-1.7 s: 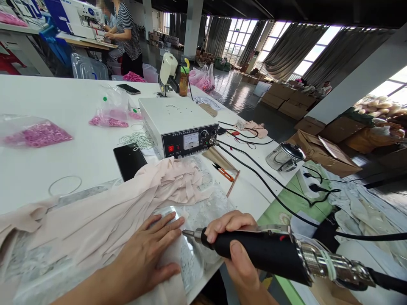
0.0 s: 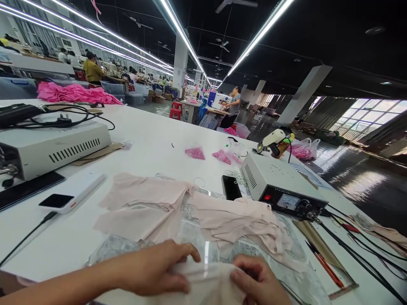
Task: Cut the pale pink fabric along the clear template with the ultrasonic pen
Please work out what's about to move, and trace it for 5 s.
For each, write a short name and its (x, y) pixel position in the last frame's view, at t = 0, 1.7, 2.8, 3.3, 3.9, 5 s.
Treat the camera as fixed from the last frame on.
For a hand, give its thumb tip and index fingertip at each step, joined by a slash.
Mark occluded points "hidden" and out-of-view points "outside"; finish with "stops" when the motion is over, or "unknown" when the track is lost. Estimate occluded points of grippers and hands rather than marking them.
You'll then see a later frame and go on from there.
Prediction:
pale pink fabric piece: (205, 283) (157, 230) (156, 230) (154, 203) (163, 184) (163, 184)
pale pink fabric piece: (226, 212) (226, 212) (226, 212) (226, 212) (207, 198) (216, 210)
left hand: (184, 287)/(194, 267) (137, 236)/(140, 242) unknown

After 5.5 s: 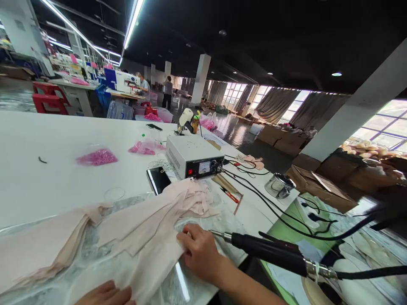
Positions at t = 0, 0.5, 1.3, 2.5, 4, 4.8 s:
black ultrasonic cutting pen: (270, 252) (270, 252) (272, 253) (274, 237) (279, 234) (279, 234)
pale pink fabric piece: (145, 273) (151, 278) (171, 251) (163, 252) (171, 244) (170, 244)
right hand: (190, 247)/(179, 242) (216, 255)/(202, 244) (258, 257)/(265, 233) (273, 239)/(259, 229) (275, 237)/(264, 229) (276, 239)/(264, 228)

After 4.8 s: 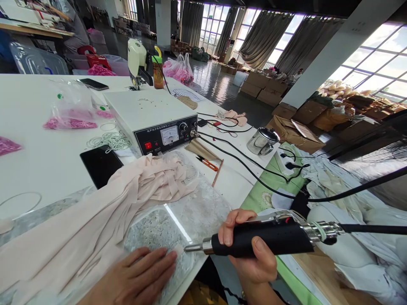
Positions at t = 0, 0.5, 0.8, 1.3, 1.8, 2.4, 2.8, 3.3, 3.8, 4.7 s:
black ultrasonic cutting pen: (263, 239) (267, 241) (267, 245) (265, 247) (263, 252) (266, 251) (258, 250) (249, 249) (253, 256) (256, 256)
pale pink fabric piece: (102, 280) (102, 281) (98, 283) (97, 286) (99, 282) (101, 282) (100, 284) (99, 284) (94, 290) (90, 294)
left hand: (153, 284)/(179, 269) (157, 281)/(180, 266) (156, 283)/(181, 271) (160, 285)/(181, 268) (159, 280)/(179, 268) (159, 284)/(180, 270) (157, 283)/(180, 269) (156, 287)/(180, 268) (159, 289)/(180, 269) outside/(165, 291)
right hand: (258, 239)/(242, 224) (259, 238)/(243, 227) (259, 244)/(241, 231) (255, 245)/(237, 233) (248, 251)/(234, 241) (252, 249)/(236, 236) (244, 250)/(230, 236) (233, 248)/(222, 235) (240, 257)/(225, 242) (237, 252)/(225, 238)

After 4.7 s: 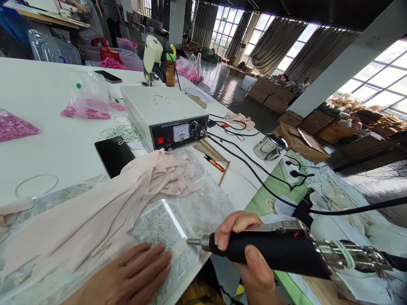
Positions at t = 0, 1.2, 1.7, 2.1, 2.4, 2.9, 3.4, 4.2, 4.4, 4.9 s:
black ultrasonic cutting pen: (270, 251) (254, 264) (261, 270) (261, 271) (272, 268) (271, 262) (272, 268) (270, 274) (269, 267) (273, 284)
pale pink fabric piece: (102, 274) (95, 282) (93, 285) (94, 284) (92, 289) outside outside outside outside (94, 293)
left hand: (142, 291)/(171, 279) (138, 285)/(177, 275) (136, 285)/(178, 274) (135, 285)/(176, 274) (137, 284)/(176, 273) (139, 281)/(165, 266) (118, 300)/(151, 281) (137, 286)/(160, 268) (138, 287)/(164, 278) (140, 279)/(169, 276)
right hand: (251, 246)/(238, 233) (225, 266)/(216, 248) (241, 268)/(226, 251) (236, 273)/(223, 256) (251, 265)/(235, 247) (243, 262)/(235, 239) (241, 266)/(230, 242) (238, 265)/(230, 244) (236, 261)/(229, 238) (234, 275)/(231, 252)

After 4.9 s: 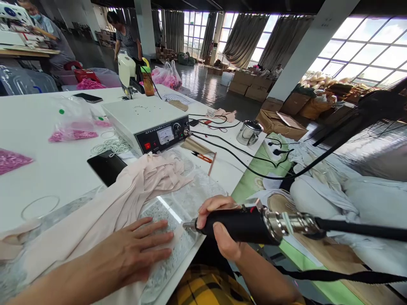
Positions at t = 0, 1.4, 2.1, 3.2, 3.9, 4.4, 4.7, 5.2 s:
black ultrasonic cutting pen: (238, 225) (236, 218) (234, 217) (228, 244) (223, 254) (215, 270) (222, 264) (209, 269)
pale pink fabric piece: (111, 280) (106, 274) (99, 283) (92, 304) outside outside outside outside
left hand: (150, 266)/(173, 256) (149, 277)/(148, 260) (151, 268)/(152, 262) (149, 280)/(155, 271) (151, 284)/(153, 274) (151, 290)/(152, 275) (151, 287)/(153, 276) (144, 288)/(150, 275)
right hand: (211, 227)/(209, 214) (210, 218)/(207, 206) (213, 217)/(208, 206) (209, 243)/(202, 232) (204, 254)/(195, 241) (199, 268)/(189, 253) (201, 268)/(194, 252) (200, 279)/(185, 258)

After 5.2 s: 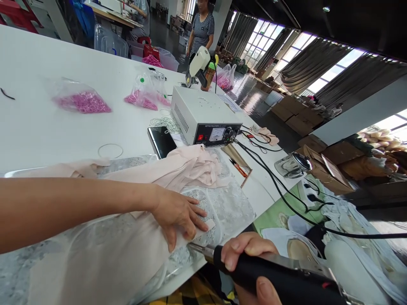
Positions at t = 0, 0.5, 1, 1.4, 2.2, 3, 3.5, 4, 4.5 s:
black ultrasonic cutting pen: (280, 278) (285, 276) (291, 264) (291, 263) (276, 275) (263, 276) (301, 282) (322, 268) (271, 228)
pale pink fabric piece: (114, 261) (113, 258) (126, 250) (117, 251) (114, 257) (110, 266) (111, 262) (121, 255) (141, 247)
left hand: (169, 253)/(179, 245) (169, 250)/(178, 240) (176, 251)/(172, 247) (169, 249)/(170, 245) (175, 249)/(170, 248) (179, 252)/(169, 250) (181, 250)/(181, 252) (187, 263)/(200, 249) (166, 268)/(180, 242)
right hand: (263, 280)/(249, 254) (268, 268)/(257, 250) (268, 254)/(256, 235) (267, 249)/(255, 234) (257, 270)/(246, 249) (245, 277)/(234, 256) (284, 275)/(264, 251) (310, 255)/(293, 240) (262, 221)/(255, 213)

